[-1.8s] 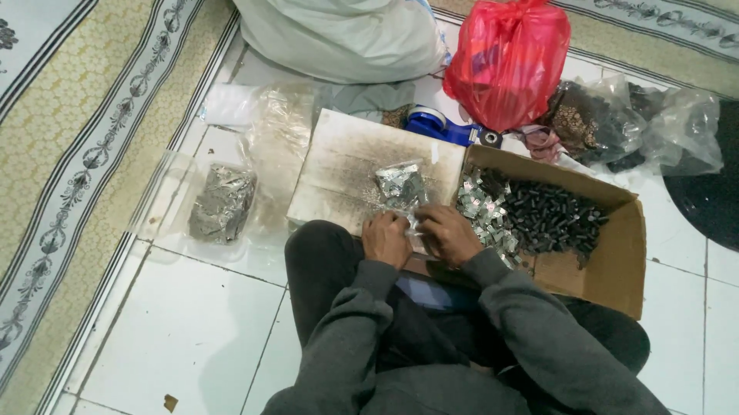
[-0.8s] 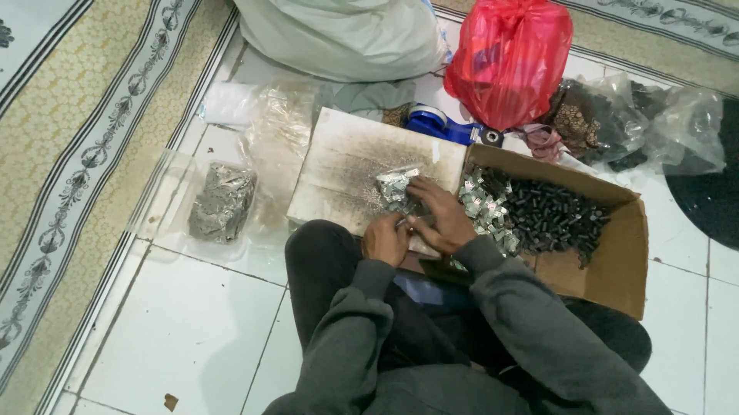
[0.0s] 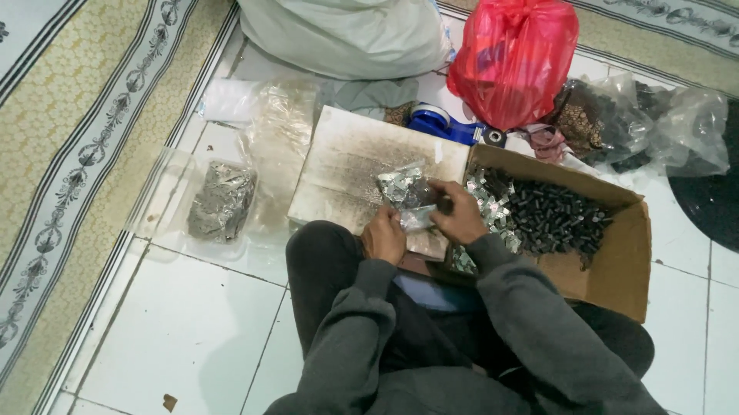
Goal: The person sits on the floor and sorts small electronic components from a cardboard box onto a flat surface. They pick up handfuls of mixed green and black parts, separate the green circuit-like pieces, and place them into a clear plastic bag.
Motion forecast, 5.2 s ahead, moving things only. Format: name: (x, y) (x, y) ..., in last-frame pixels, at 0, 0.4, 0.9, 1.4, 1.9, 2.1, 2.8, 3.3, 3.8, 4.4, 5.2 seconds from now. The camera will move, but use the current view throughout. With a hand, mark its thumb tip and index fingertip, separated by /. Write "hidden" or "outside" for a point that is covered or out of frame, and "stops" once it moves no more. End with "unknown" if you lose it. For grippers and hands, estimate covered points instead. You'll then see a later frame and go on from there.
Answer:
left hand: (394, 215)/(396, 217) (400, 218)/(394, 219) (396, 223)/(392, 219) (408, 227)/(410, 217) (400, 212)/(395, 216) (394, 209)/(393, 215) (393, 206)/(391, 212) (390, 209)/(388, 212) (386, 203)/(383, 205) (390, 201)/(385, 207) (426, 204)/(416, 193)
right hand: (430, 218)/(427, 186) (423, 211)/(426, 200) (426, 230)/(421, 224) (425, 224)/(427, 213) (430, 212)/(430, 192) (429, 205)/(431, 191) (428, 201)/(431, 185) (424, 196)/(433, 177) (417, 195)/(421, 172) (403, 227)/(401, 183) (418, 190)/(413, 178)

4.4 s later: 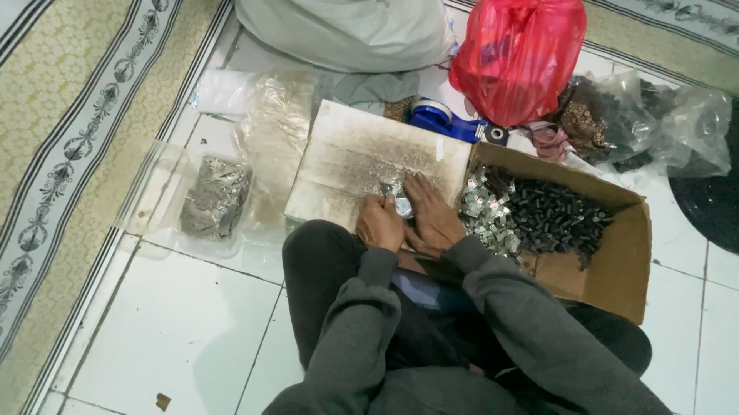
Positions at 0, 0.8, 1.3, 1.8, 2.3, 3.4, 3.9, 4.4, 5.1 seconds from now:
clear plastic bag of small metal pieces: (397, 197) (411, 190) (422, 205) (430, 207) (437, 219) (430, 217) (425, 214) (410, 197) (419, 190)
left hand: (389, 199)/(384, 205) (427, 204)/(417, 192) (419, 207)/(387, 181) (441, 211)/(427, 200) (442, 216)/(432, 202) (446, 228)/(416, 196) (433, 212)/(400, 204) (402, 202)/(377, 177) (423, 181)/(405, 156)
right hand: (402, 226)/(401, 182) (419, 189)/(414, 177) (432, 208)/(435, 176) (453, 191)/(449, 171) (447, 190)/(451, 194) (459, 200)/(447, 209) (433, 202)/(433, 206) (446, 204)/(453, 180) (484, 167)/(486, 167)

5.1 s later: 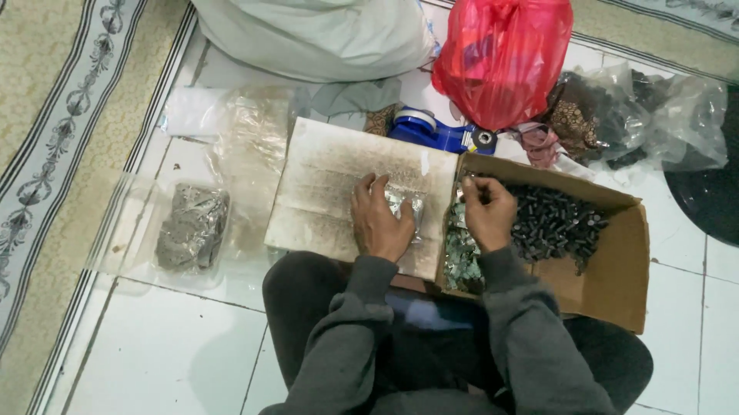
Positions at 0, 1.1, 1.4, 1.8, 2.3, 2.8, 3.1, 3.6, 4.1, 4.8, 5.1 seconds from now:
strip of clear tape: hidden hidden hidden hidden (477, 127) (462, 138) (449, 158) (428, 183) (427, 204) (421, 218) (421, 223)
left hand: (406, 203)/(386, 178) (453, 145)/(450, 122) (460, 148)/(468, 132) (462, 153)/(465, 138) (458, 146)/(463, 123) (462, 135)/(459, 134) (449, 164)/(448, 165) (428, 180)/(425, 180) (413, 197)/(412, 200) (406, 210)/(404, 214) (412, 210)/(408, 211)
right hand: (470, 182)/(472, 181) (467, 136)/(475, 141) (473, 145)/(481, 151) (465, 148)/(468, 152) (475, 130)/(477, 135) (465, 155)/(461, 143) (443, 178)/(437, 156) (441, 214)/(421, 176) (438, 235)/(445, 187) (435, 245)/(429, 226) (444, 212)/(425, 221)

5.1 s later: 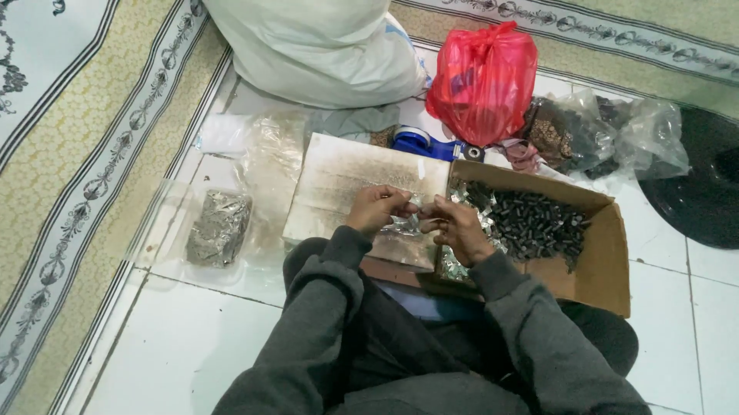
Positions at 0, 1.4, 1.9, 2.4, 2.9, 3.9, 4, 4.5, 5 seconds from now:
clear plastic bag of small metal pieces: (402, 216) (401, 204) (407, 197) (412, 221) (406, 217) stops
left hand: (411, 196)/(408, 199) (398, 213)/(386, 168) (393, 201)/(396, 186) (395, 234)/(399, 223) (391, 226)/(387, 223) (393, 219)/(387, 219) (401, 227)/(395, 214) (397, 224)/(392, 222) (397, 220)/(392, 221)
right hand: (438, 198)/(423, 209) (408, 214)/(418, 170) (419, 205)/(422, 158) (424, 231)/(424, 199) (425, 221)/(438, 186) (420, 223)/(433, 186) (419, 224)/(428, 186) (421, 223)/(421, 195) (415, 223)/(426, 221)

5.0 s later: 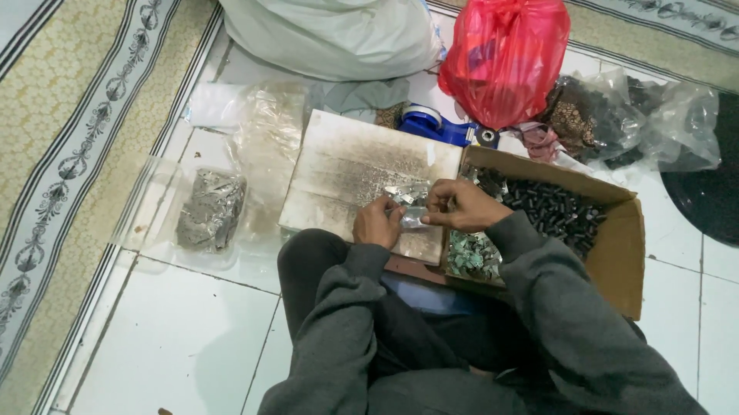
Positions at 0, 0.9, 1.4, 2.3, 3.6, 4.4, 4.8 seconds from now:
left hand: (401, 210)/(396, 211) (401, 210)/(397, 210) (407, 216)/(397, 210) (405, 212)/(400, 208) (400, 200)/(396, 201) (403, 194)/(397, 195) (405, 194)/(396, 193)
right hand: (422, 216)/(433, 214) (416, 210)/(426, 205) (416, 207)/(422, 201) (423, 191)/(424, 186) (414, 185)/(416, 181) stops

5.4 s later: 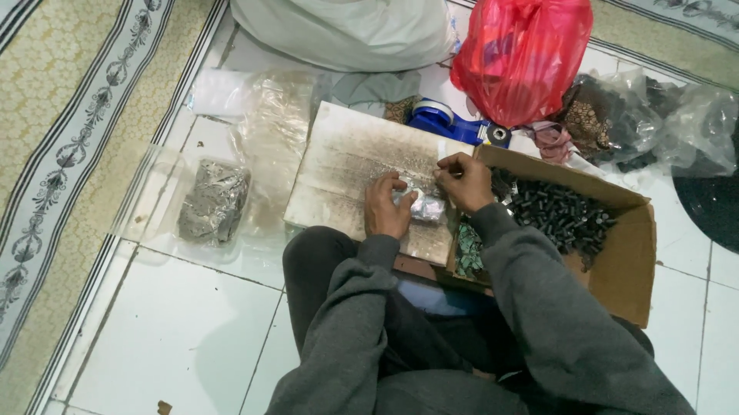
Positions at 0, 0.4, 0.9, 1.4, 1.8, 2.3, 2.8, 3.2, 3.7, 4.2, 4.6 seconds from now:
clear plastic bag of small metal pieces: (420, 202) (412, 198) (424, 196) (415, 209) (423, 206) (422, 199) (390, 180) (265, 198) (211, 180) (214, 173) (215, 175)
left hand: (413, 193)/(404, 189) (405, 192)/(396, 177) (400, 202)/(412, 183) (400, 219)/(394, 180) (418, 232)/(397, 189) (428, 201)/(412, 182) (389, 178)/(370, 158) (261, 198)/(244, 190) (212, 187)/(182, 187) (217, 189)/(195, 180) (219, 189)/(199, 181)
right hand: (438, 172)/(440, 164) (423, 208)/(421, 189) (425, 220)/(426, 192) (434, 210)/(434, 191) (423, 223)/(434, 199) (436, 194)/(439, 185) (396, 178)/(401, 159) (282, 191)/(282, 179) (235, 177)/(240, 162) (241, 175)/(240, 163) (245, 187)/(243, 158)

